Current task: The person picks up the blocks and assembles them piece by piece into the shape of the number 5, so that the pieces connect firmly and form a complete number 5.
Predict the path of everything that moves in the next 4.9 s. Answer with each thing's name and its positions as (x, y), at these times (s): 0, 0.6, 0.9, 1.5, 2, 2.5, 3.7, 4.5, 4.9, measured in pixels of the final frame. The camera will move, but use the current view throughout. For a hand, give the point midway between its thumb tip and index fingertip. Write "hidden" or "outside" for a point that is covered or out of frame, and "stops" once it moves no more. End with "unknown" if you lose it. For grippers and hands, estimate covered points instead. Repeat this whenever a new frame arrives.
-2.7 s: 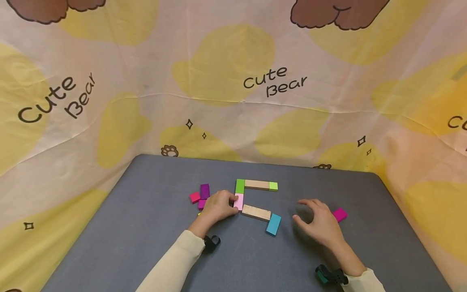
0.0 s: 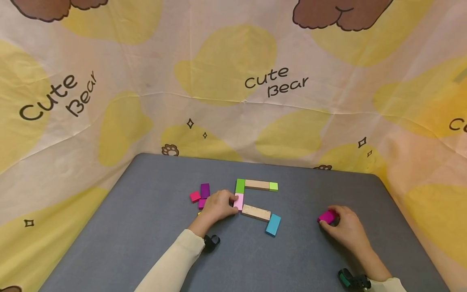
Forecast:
magenta rectangular block: (328, 217) (312, 217) (304, 219) (289, 226) (274, 237) (267, 242) stops
left hand: (236, 204) (236, 205) (236, 205) (236, 205) (236, 205) (236, 205) (236, 205) (233, 202) (218, 191)
right hand: (323, 217) (307, 217) (300, 219) (284, 228) (268, 238) (261, 243) (258, 246) (262, 243) (261, 244)

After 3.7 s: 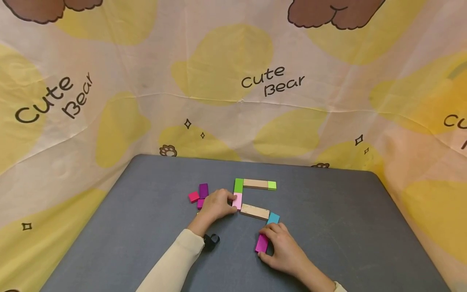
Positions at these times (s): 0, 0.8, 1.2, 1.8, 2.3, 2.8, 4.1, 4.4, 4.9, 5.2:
purple rectangular block: (204, 191) (204, 191) (203, 190) (203, 190) (204, 190) (204, 189) (219, 198) (225, 215) (234, 234) (240, 241)
left hand: (234, 204) (232, 201) (216, 191) (201, 188) (202, 189) (202, 189) (220, 198) (225, 215) (234, 236) (240, 243)

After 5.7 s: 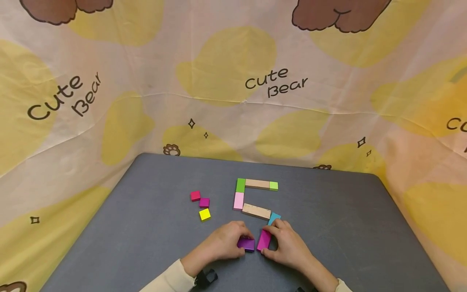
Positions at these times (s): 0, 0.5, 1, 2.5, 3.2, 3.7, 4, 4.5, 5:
yellow cube: (205, 214) (205, 214) (205, 214) (205, 214) (205, 214) (205, 214) (205, 214) (206, 216) (217, 225)
left hand: (246, 246) (247, 250) (247, 250) (217, 222) (200, 218) (202, 217) (201, 217) (202, 218) (212, 226)

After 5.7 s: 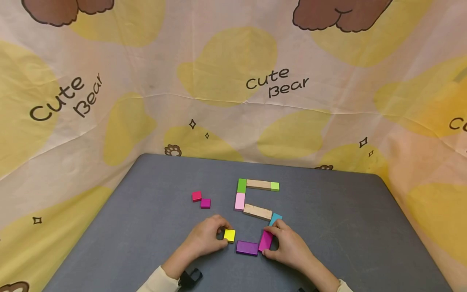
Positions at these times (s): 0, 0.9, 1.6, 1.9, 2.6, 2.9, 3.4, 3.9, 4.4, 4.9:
magenta cube: (206, 204) (206, 204) (206, 204) (206, 204) (206, 203) (206, 203) (206, 204) (208, 204) (215, 213) (222, 222)
left hand: (225, 236) (228, 240) (224, 228) (217, 219) (203, 205) (202, 204) (202, 204) (204, 205) (211, 214) (218, 223)

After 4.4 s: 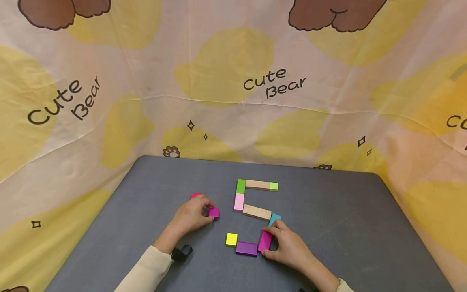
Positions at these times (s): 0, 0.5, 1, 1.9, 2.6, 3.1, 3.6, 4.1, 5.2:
magenta cube: (214, 213) (221, 222) (225, 226) stops
red cube: (195, 195) (195, 195) (195, 195) (195, 195) (195, 195) (195, 195) (196, 197) (196, 197) (211, 209)
left hand: (210, 215) (217, 224) (221, 227) (222, 229) (211, 210) (200, 201) (191, 198) (191, 199) (207, 210)

